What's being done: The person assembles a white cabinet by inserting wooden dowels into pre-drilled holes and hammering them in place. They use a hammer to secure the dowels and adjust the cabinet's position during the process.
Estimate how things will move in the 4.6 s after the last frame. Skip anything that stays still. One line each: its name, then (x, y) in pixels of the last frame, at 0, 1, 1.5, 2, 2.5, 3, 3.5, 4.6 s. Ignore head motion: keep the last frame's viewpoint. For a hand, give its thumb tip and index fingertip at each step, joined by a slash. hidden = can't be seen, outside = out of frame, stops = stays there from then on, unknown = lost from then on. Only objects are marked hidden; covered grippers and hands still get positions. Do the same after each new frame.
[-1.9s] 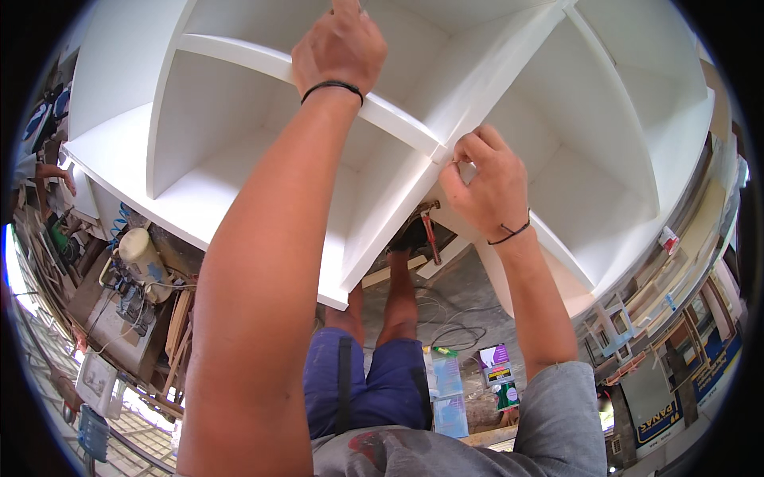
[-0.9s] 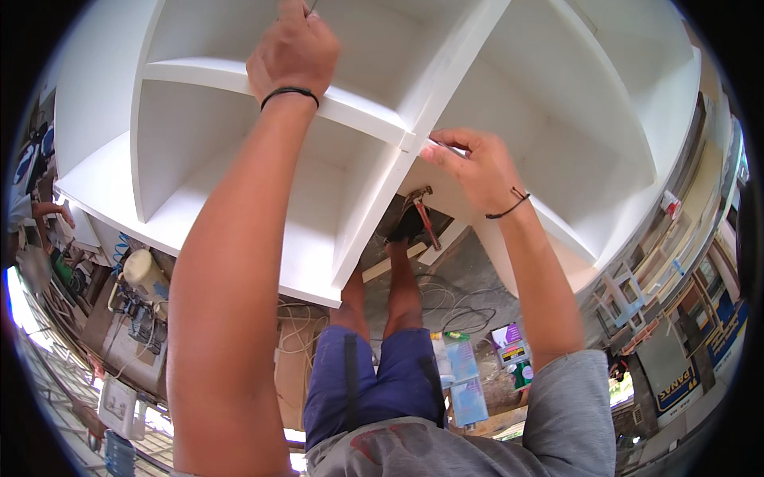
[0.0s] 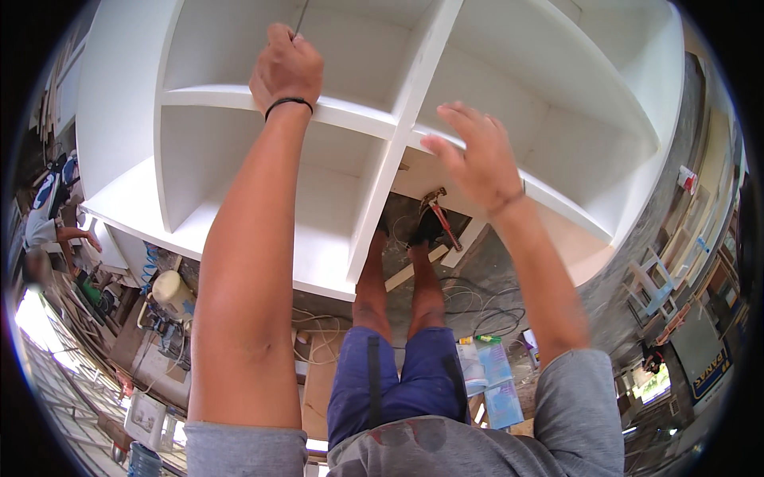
red-handled claw hammer: (442, 219) (442, 219) (433, 213) (428, 212) (454, 262) (511, 347) (498, 382) (603, 308)
flat metal cutter blade: (301, 20) (259, 21) (310, 118) (304, 119) (330, 115) (334, 109) (334, 244) (515, 306)
left hand: (297, 42)/(291, 44) (265, 41)/(261, 47) (323, 135)/(321, 140) (318, 133)/(314, 138) (336, 131)/(329, 136) (338, 121)/(333, 123) (343, 251)/(339, 252) (520, 311)/(516, 312)
right hand: (425, 146)/(438, 118) (409, 211)/(417, 193) (435, 233)/(442, 228) (430, 228)/(436, 222) (458, 279)/(462, 273) (500, 360)/(505, 357) (485, 387)/(483, 390) (603, 317)/(599, 320)

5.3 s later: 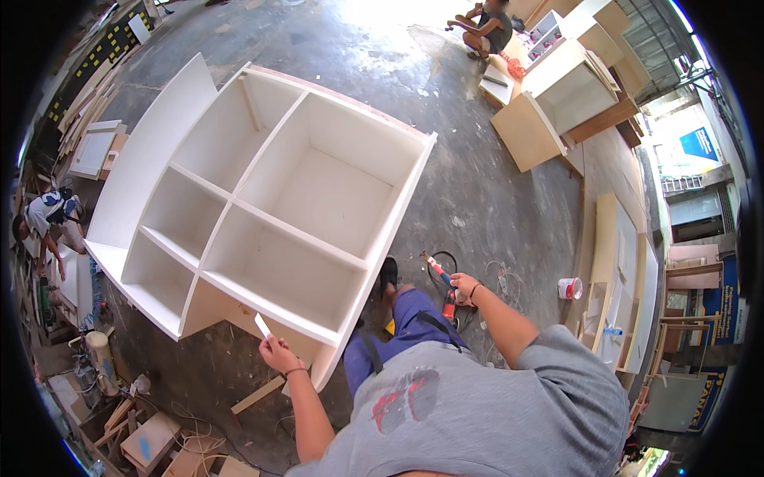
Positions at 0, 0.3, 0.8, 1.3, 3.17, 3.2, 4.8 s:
red-handled claw hammer: (444, 277) (428, 261) hidden hidden hidden hidden hidden
flat metal cutter blade: (263, 327) (293, 349) (347, 292) (388, 246) (224, 202) (223, 201) (227, 194)
left hand: (269, 335)/(272, 337) (299, 355)/(299, 356) (354, 300)/(353, 303) (386, 255)/(393, 259) (217, 280)/(220, 296) (218, 280)/(220, 296) (241, 216)/(245, 214)
right hand: (449, 283)/(447, 278) (429, 265)/(425, 264) (398, 259)/(397, 261) (404, 260)/(392, 259) (229, 195)/(224, 199) (229, 195)/(224, 198) (228, 184)/(224, 190)

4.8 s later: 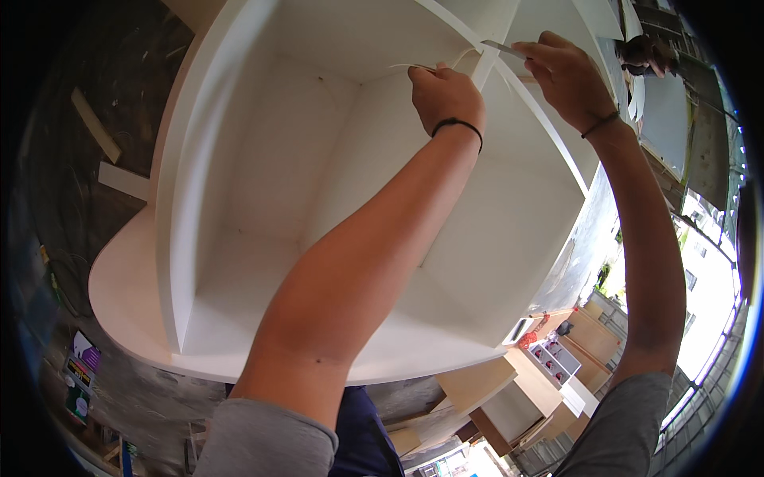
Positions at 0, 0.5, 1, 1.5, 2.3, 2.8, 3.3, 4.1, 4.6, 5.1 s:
flat metal cutter blade: (506, 49) (484, 46) (473, 46) (466, 47) (474, 50) (481, 40) (474, 51) (486, 59) (471, 62) (464, 60)
thin white edge-banding sliver: (414, 66) (414, 60) (410, 60) (407, 59) (410, 61) (413, 57) (415, 58) (410, 62) (414, 62) (391, 64)
left hand: (435, 66)/(436, 75) (437, 73)/(434, 84) (435, 72)/(433, 83) (436, 72)/(432, 82) (435, 72)/(433, 82) (437, 72)/(431, 77) (439, 71)/(435, 78) (433, 63)/(431, 75) (434, 66)/(428, 71) (428, 74)/(419, 77)
right hand: (533, 60)/(519, 46) (509, 47)/(504, 47) (505, 51)/(492, 50) (498, 52)/(489, 53) (502, 52)/(498, 55) (502, 40)/(503, 43) (498, 51)/(494, 52) (511, 65)/(513, 65) (495, 71)/(497, 71) (487, 65)/(485, 66)

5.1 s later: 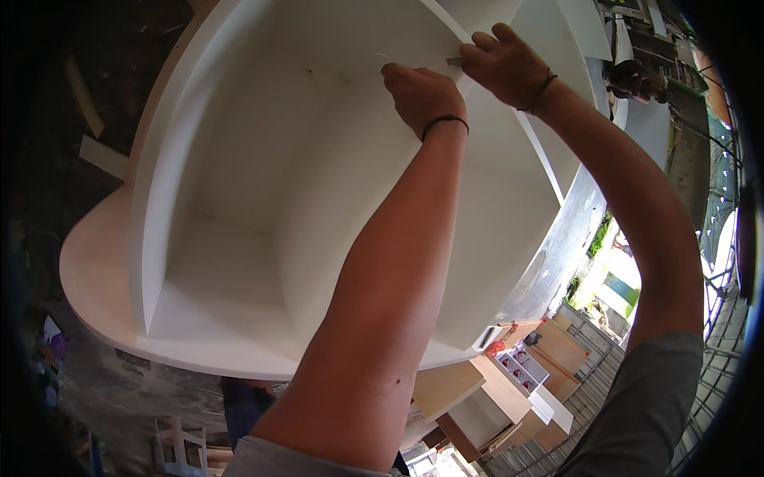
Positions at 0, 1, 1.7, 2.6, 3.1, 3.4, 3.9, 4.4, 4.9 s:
flat metal cutter blade: (456, 61) (509, 155) (534, 96) (493, 66) (489, 70) (483, 66) (489, 68) (504, 83) (495, 114)
thin white edge-banding sliver: hidden (488, 89) (488, 89) (485, 89) hidden hidden hidden (479, 78) (478, 71)
left hand: (420, 70)/(411, 73) (468, 92)/(439, 66) (474, 98)/(465, 102) (466, 103)/(458, 104) (456, 99)/(449, 95) (456, 98)/(450, 98) (459, 99)/(452, 99) (460, 92)/(451, 92) (461, 76)/(452, 69)
right hand: (477, 68)/(476, 68) (518, 157)/(509, 149) (534, 97)/(533, 96) (490, 72)/(495, 68) (484, 74)/(492, 77) (482, 73)/(488, 72) (483, 70)/(490, 73) (497, 83)/(500, 84) (495, 114)/(496, 116)

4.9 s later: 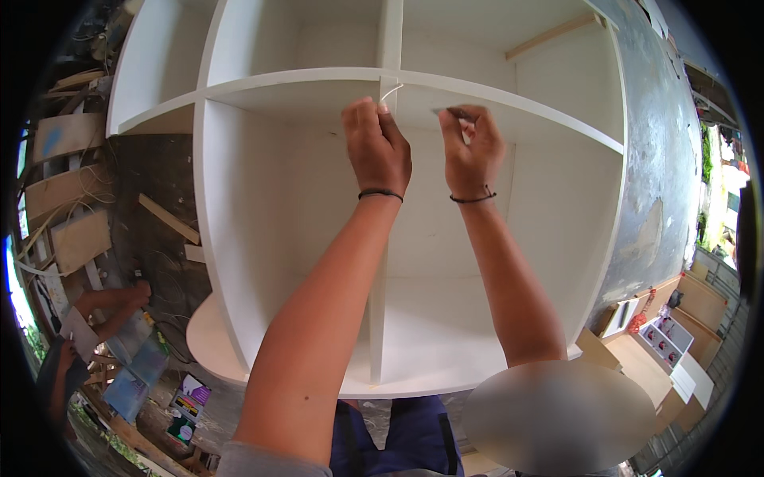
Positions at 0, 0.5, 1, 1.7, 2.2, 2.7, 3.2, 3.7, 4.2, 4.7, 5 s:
flat metal cutter blade: (446, 113) (444, 161) (405, 106) (415, 97) (412, 97) (447, 96) (439, 105) (448, 86) (421, 84) (418, 88) (415, 87)
left hand: (383, 107)/(378, 103) (354, 36)/(336, 51) (307, 53)/(295, 74) (306, 61)/(294, 78) (304, 65)/(296, 78) (302, 65)/(295, 76) (296, 60)/(285, 75) (290, 58)/(280, 72) (289, 53)/(279, 61) stops
right hand: (446, 114)/(452, 114) (440, 161)/(444, 165) (401, 115)/(404, 116) (407, 93)/(408, 97) (405, 92)/(407, 97) (433, 92)/(438, 95) (448, 93)/(436, 93) (436, 89)/(441, 88) (426, 76)/(440, 80) (424, 77)/(429, 80) (425, 77)/(429, 80)

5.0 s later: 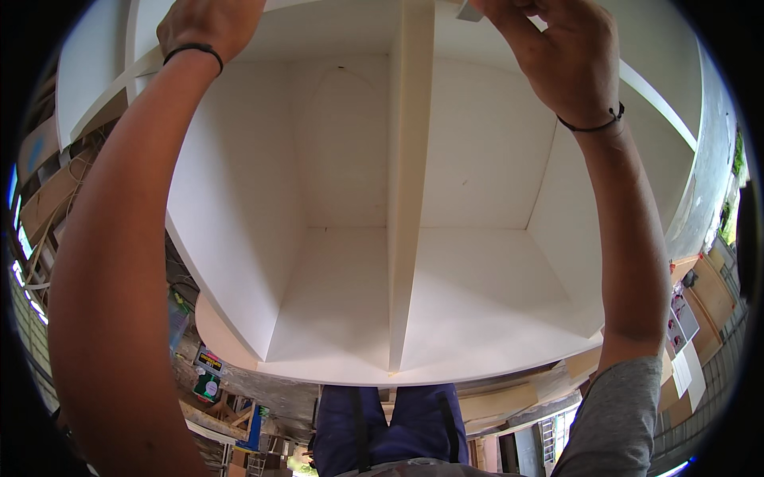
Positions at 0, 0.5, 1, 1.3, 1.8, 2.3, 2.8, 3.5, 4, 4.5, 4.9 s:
flat metal cutter blade: (470, 11) (468, 5) outside outside outside outside outside (514, 24) (544, 226) (493, 304) (497, 320)
left hand: outside outside outside outside outside outside outside outside outside outside (334, 117)/(336, 78)
right hand: outside/(497, 2) outside/(490, 1) outside/(482, 1) outside/(473, 0) outside/(481, 4) outside (496, 2)/outside (509, 23)/(513, 6) (551, 237)/(554, 216) (496, 303)/(498, 294) (494, 324)/(494, 324)

